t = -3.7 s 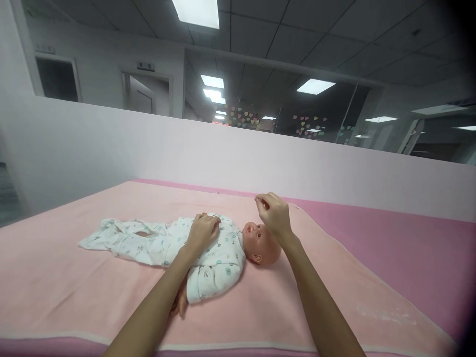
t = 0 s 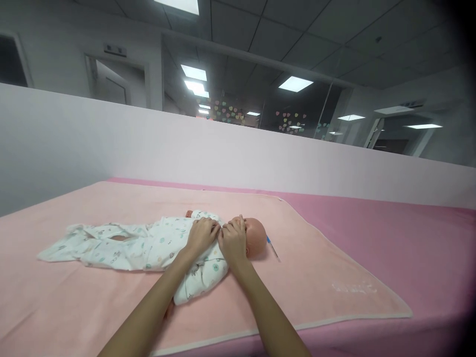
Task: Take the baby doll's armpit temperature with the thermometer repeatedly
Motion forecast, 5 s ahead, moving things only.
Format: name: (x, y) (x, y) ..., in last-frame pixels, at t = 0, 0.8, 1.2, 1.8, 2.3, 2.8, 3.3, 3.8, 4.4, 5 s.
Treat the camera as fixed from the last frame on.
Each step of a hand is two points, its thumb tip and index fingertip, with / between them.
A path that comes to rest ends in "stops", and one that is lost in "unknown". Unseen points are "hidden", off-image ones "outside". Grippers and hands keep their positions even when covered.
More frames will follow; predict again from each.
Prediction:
white patterned baby onesie: (171, 247) (168, 247) (166, 247) (161, 249) (162, 248) (162, 248) (160, 249) (158, 248) (156, 249) (149, 253)
left hand: (219, 224)/(219, 230) (220, 226)/(221, 231) (209, 230)/(212, 230) (198, 229)/(200, 232) (199, 226)/(201, 230) (200, 225)/(201, 230) (199, 227)/(203, 230) (200, 227)/(203, 231) (196, 225)/(198, 230) (179, 229)/(182, 233)
right hand: (223, 230)/(219, 233) (223, 228)/(223, 234) (223, 233)/(220, 236) (202, 230)/(201, 231) (203, 232)/(204, 231) (205, 231)/(204, 236) (204, 231)/(204, 234) (206, 230)/(206, 235) (205, 230)/(206, 234) (191, 236)/(189, 237)

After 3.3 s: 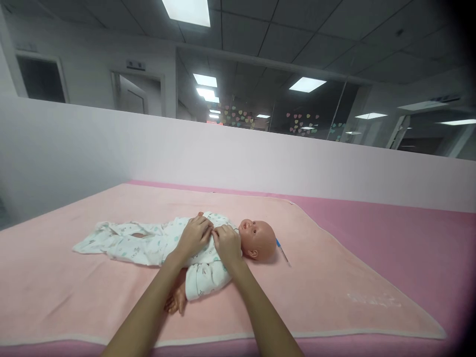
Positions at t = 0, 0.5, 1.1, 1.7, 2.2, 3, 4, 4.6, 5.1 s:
white patterned baby onesie: (174, 246) (173, 245) (171, 245) (165, 249) stops
left hand: (210, 227)/(213, 230) (210, 227)/(213, 231) (207, 225)/(209, 230) (191, 228)/(194, 232) (192, 229)/(194, 234) (193, 227)/(196, 232) (195, 226)/(198, 229) stops
right hand: (214, 230)/(215, 234) (216, 229)/(216, 234) (215, 230)/(216, 234) (202, 235)/(200, 236) (199, 235)/(199, 235) (199, 236)/(198, 237) (201, 231)/(200, 235) stops

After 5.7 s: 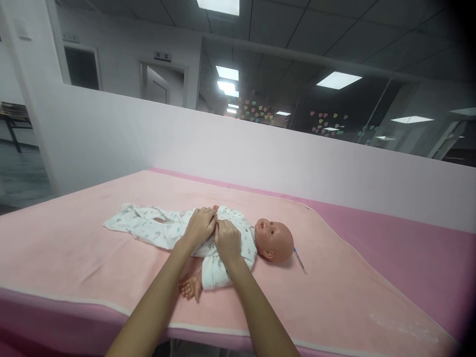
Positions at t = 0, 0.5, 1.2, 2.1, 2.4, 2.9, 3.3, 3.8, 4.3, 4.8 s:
white patterned baby onesie: (181, 233) (182, 234) (183, 233) (198, 236) (197, 235) (197, 235) (196, 235) (194, 233) (205, 235) (204, 238)
left hand: (215, 216)/(216, 222) (214, 217)/(215, 223) (215, 216)/(217, 221) (208, 211)/(204, 223) (201, 215)/(198, 221) (197, 213)/(203, 209) (206, 201)/(207, 201) (207, 200)/(207, 199) (244, 205)/(240, 209) (242, 201)/(238, 204)
right hand: (219, 224)/(217, 229) (218, 222)/(216, 219) (220, 224)/(218, 224) (244, 220)/(236, 217) (252, 229)/(242, 230) (250, 220)/(244, 224) (248, 211)/(241, 211) (250, 206)/(242, 207) (252, 205)/(246, 203) (306, 261)/(308, 265)

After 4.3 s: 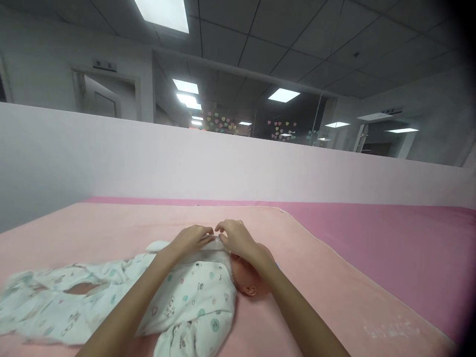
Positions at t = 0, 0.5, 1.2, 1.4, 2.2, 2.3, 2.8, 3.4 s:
glass thermometer with blue tip: (285, 283) (285, 281) (261, 233) (225, 243) hidden hidden hidden hidden
left hand: (214, 235)/(210, 240) (211, 230)/(208, 233) (212, 230)/(209, 233) (212, 230)/(210, 234) (212, 233)/(208, 241) (212, 233)/(207, 241) (211, 231)/(206, 240) (209, 247)/(207, 252)
right hand: (223, 233)/(216, 232) (294, 287)/(297, 290) (286, 244)/(285, 250) (250, 246)/(246, 252) (224, 244)/(221, 249) (224, 244)/(221, 249) (225, 240)/(222, 247) (224, 246)/(222, 250)

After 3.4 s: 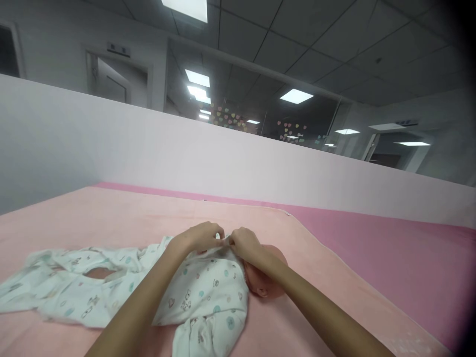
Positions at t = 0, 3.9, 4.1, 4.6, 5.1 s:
left hand: (225, 243)/(221, 248) (224, 237)/(212, 239) stops
right hand: (236, 244)/(234, 247) (240, 271)/(240, 275) (240, 250)/(236, 255) (234, 233)/(233, 232) (266, 228)/(255, 237)

